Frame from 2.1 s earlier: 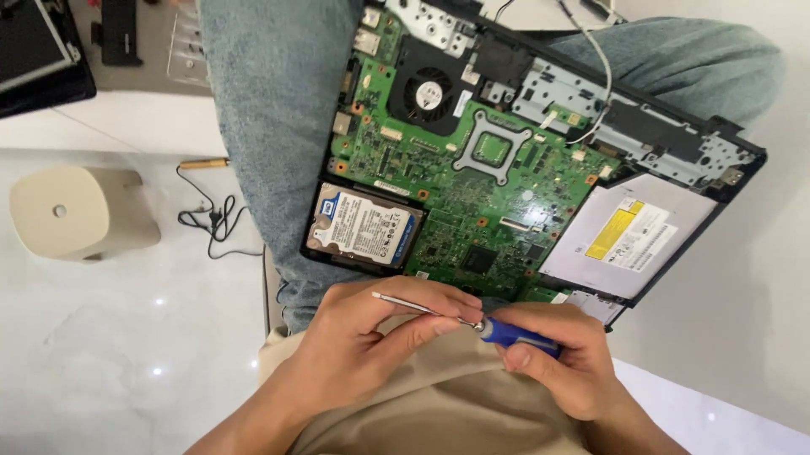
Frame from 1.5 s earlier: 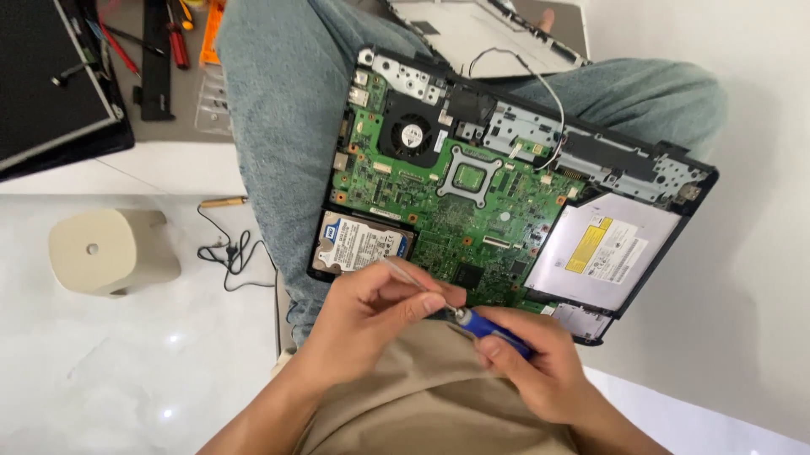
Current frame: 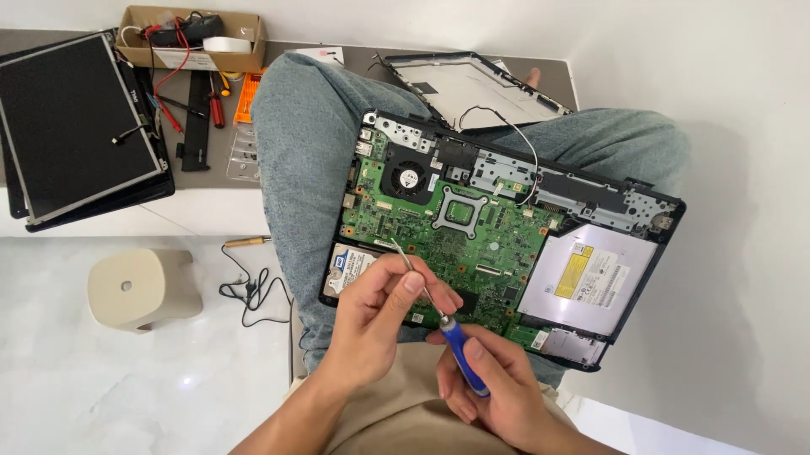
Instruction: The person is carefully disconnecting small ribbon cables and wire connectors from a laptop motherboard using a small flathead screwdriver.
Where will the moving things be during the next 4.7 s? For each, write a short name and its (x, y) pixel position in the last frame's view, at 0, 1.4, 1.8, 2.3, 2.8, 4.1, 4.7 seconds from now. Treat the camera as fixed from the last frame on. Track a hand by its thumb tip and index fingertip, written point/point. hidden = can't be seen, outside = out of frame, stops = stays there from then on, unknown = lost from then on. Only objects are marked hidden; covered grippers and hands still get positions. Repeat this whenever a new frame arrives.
blue-handled flathead screwdriver: (452, 332) (609, 266) (591, 261) (587, 261) (585, 260) (603, 263) (608, 262)
left hand: (415, 277)/(430, 287) (479, 269)/(486, 258) (488, 253)/(494, 235) (491, 255)/(502, 236) (492, 255)/(503, 236) stops
right hand: (468, 346)/(430, 337) (645, 279)/(623, 268) (630, 259)/(607, 257) (620, 258)/(599, 255) (615, 256)/(596, 257) (640, 262)/(616, 258) (647, 262)/(627, 260)

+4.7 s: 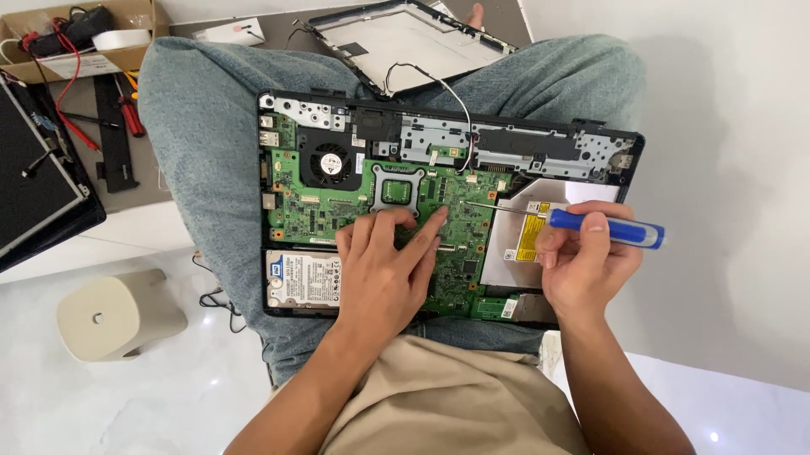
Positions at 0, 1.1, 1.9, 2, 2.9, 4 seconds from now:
blue-handled flathead screwdriver: (559, 219) (557, 220) (535, 228) (533, 229) (546, 206) (472, 319)
left hand: (431, 237)/(446, 213) (432, 238)/(444, 213) (439, 233)/(456, 206) (439, 233)/(454, 207) (426, 237)/(442, 211) (452, 245)/(471, 246)
right hand: (599, 213)/(579, 212) (590, 214)/(572, 214) (552, 221)/(548, 223) (552, 222)/(550, 226) (592, 182)/(559, 191) (449, 314)/(448, 309)

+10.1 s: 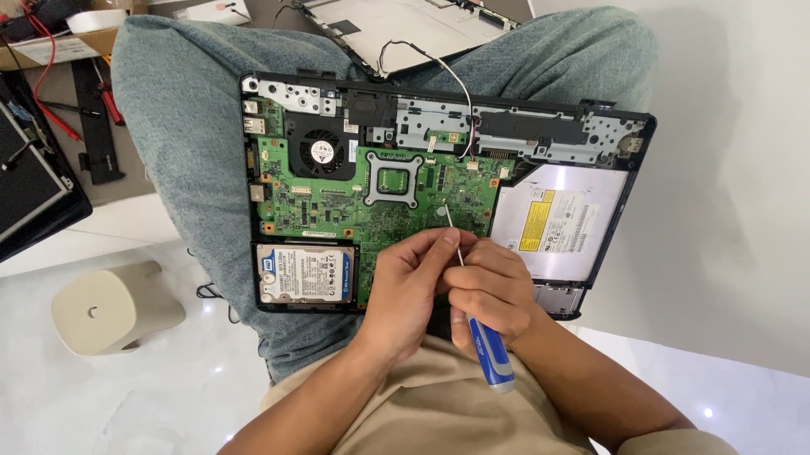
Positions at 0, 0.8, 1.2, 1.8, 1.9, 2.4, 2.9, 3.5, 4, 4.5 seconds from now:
blue-handled flathead screwdriver: (472, 316) (471, 317) (468, 312) (499, 282) (487, 288) (519, 225) (536, 215) stops
left hand: (455, 232)/(475, 235) (452, 232)/(473, 235) (453, 229)/(474, 232) (446, 242)/(471, 242) (436, 253)/(462, 249) (410, 232)/(407, 213) (430, 205)/(424, 198) (439, 195)/(426, 194) (444, 192)/(426, 194) (445, 190)/(426, 193)
right hand: (448, 303)/(448, 306) (446, 304)/(447, 305) (445, 297)/(446, 302) (501, 297)/(496, 261) (528, 311)/(497, 273) (531, 239)/(527, 215) (539, 220)/(539, 206) stops

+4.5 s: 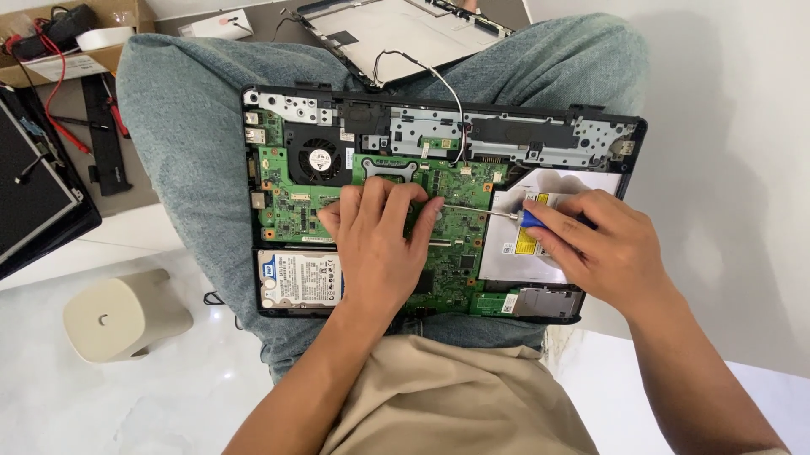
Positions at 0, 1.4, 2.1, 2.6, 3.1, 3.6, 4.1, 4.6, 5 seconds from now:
blue-handled flathead screwdriver: (529, 219) (529, 217) (531, 218) (528, 215) (529, 216) (543, 211) stops
left hand: (439, 197)/(420, 200) (439, 197)/(422, 200) (435, 196)/(421, 196) (439, 196)/(420, 195) (441, 196)/(421, 201) (427, 195)/(413, 196) (460, 219)/(460, 185) (471, 232)/(477, 184) (469, 230)/(477, 186)
right hand: (533, 224)/(531, 208) (537, 222)/(527, 208) (537, 224)/(527, 208) (536, 221)/(525, 206) (536, 221)/(526, 206) (550, 220)/(545, 201) stops

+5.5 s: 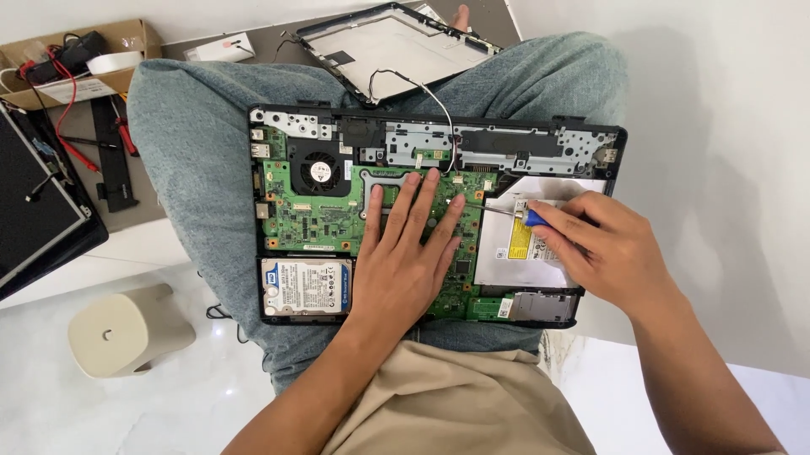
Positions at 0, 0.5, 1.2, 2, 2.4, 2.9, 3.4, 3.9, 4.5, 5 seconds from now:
blue-handled flathead screwdriver: (534, 217) (536, 218) (534, 220) (534, 221) (539, 220) (537, 222) (535, 220) (540, 218) (561, 210) (566, 212)
right hand: (541, 227)/(535, 208) (542, 228)/(537, 208) (541, 229)/(534, 209) (540, 229)/(533, 209) (543, 230)/(538, 210) (542, 230)/(537, 210) (541, 228)/(535, 209) (546, 229)/(539, 209) (566, 221)/(563, 199) (569, 220)/(569, 203)

